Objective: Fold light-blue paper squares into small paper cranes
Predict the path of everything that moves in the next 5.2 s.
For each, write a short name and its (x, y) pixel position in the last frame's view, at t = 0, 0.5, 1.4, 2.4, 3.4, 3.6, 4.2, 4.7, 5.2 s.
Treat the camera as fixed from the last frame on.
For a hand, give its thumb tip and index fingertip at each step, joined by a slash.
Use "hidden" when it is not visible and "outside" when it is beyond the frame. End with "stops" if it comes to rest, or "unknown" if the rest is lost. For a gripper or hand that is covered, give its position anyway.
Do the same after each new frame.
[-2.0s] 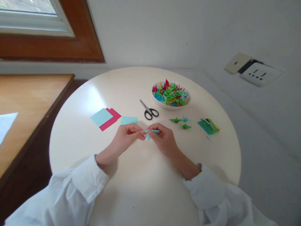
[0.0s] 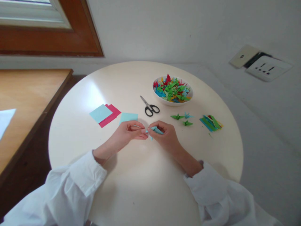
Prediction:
light-blue paper crane: (149, 132) (148, 131) (148, 131) (148, 130) (146, 124) (145, 124) (142, 128) stops
light-blue paper square: (128, 119) (128, 119) (128, 119) (128, 119) (128, 119) (128, 119) (135, 121) stops
left hand: (148, 132)/(145, 131) (148, 130)/(145, 131) (150, 132)/(145, 130) (149, 129)/(145, 129) (144, 126)/(139, 124) (141, 126)/(139, 124) (144, 130)/(145, 129) stops

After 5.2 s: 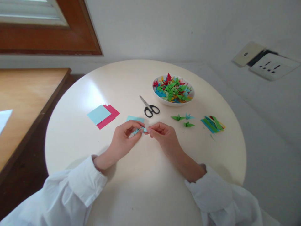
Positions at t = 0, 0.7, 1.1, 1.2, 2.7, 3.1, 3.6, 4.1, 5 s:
light-blue paper crane: (141, 131) (140, 130) (139, 130) (138, 129) (138, 129) (140, 128) (143, 126) (142, 124) (145, 127)
left hand: (143, 131)/(143, 131) (142, 131)/(143, 128) (141, 131)/(142, 127) (141, 130)/(141, 126) (141, 131)/(142, 127) (143, 131)/(143, 126) (144, 131)/(141, 121) (144, 128)/(141, 124) (141, 129)/(143, 129)
right hand: (147, 130)/(149, 132) (147, 130)/(150, 132) (147, 129)/(152, 126) (147, 129)/(152, 126) (146, 129)/(150, 125) (146, 130)/(150, 125) (148, 127)/(153, 126) (148, 129)/(145, 126) (149, 127)/(147, 129)

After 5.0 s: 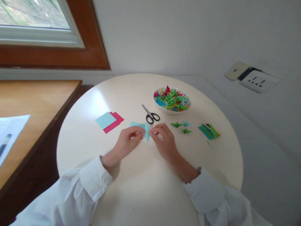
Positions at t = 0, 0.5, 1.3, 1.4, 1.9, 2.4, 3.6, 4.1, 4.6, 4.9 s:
left hand: (143, 134)/(145, 134) (143, 133)/(145, 134) (145, 131)/(144, 132) (146, 130)/(144, 129) (146, 133)/(144, 130) (145, 129)/(142, 128) (138, 123)/(139, 128) (136, 122)/(139, 128) (141, 126)/(143, 131) (140, 126)/(140, 133)
right hand: (151, 132)/(148, 133) (149, 133)/(148, 135) (150, 131)/(149, 133) (150, 131)/(149, 133) (149, 132)/(150, 131) (146, 136)/(149, 124) (144, 138)/(145, 140) (148, 135)/(147, 136) (152, 135)/(148, 132) (150, 136)/(149, 125)

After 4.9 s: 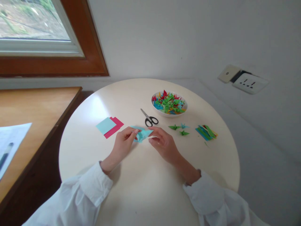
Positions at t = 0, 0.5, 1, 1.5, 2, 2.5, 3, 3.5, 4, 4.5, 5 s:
left hand: (139, 130)/(139, 137) (144, 137)/(143, 135) (145, 139)/(144, 135) (147, 137)/(144, 141) (145, 137)/(144, 139) (145, 135)/(148, 136) (148, 139)/(147, 135) (145, 139)/(148, 135) (146, 137)/(142, 140) (148, 139)/(142, 138) (147, 138)/(143, 136)
right hand: (149, 139)/(147, 129) (147, 139)/(146, 137) (147, 139)/(146, 140) (148, 139)/(149, 135) (144, 142)/(147, 133) (145, 142)/(148, 132) (146, 140)/(150, 131) (147, 139)/(150, 133) (144, 141)/(147, 136) (147, 137)/(151, 135) (148, 138)/(149, 135)

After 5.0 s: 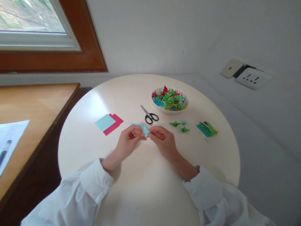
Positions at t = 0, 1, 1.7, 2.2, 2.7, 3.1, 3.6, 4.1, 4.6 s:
left hand: (147, 134)/(143, 132) (146, 136)/(146, 135) (146, 135)/(143, 134) (145, 136)/(147, 133) (143, 136)/(147, 135) (144, 136)/(145, 134) (148, 138)/(145, 141) (148, 135)/(144, 140) (145, 132)/(142, 137)
right hand: (148, 135)/(149, 132) (150, 136)/(148, 135) (147, 135)/(149, 132) (148, 136)/(147, 135) (149, 134)/(147, 135) (148, 135)/(147, 135) (145, 137)/(146, 131) (142, 141)/(148, 144) (142, 141)/(149, 147)

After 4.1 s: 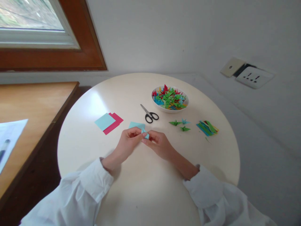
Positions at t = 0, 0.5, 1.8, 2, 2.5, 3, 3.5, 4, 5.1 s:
left hand: (148, 134)/(144, 139) (146, 131)/(143, 136) (147, 133)/(144, 132) (148, 134)/(145, 132) (149, 135)/(144, 134) (147, 132)/(144, 132) (147, 132)/(146, 128) (148, 135)/(146, 130) (148, 134)/(147, 131)
right hand: (142, 140)/(148, 143) (142, 140)/(149, 146) (148, 134)/(150, 136) (148, 134)/(150, 136) (149, 135)/(150, 137) (149, 134)/(151, 134) (151, 132)/(153, 132) (147, 136)/(147, 133) (149, 133)/(149, 135)

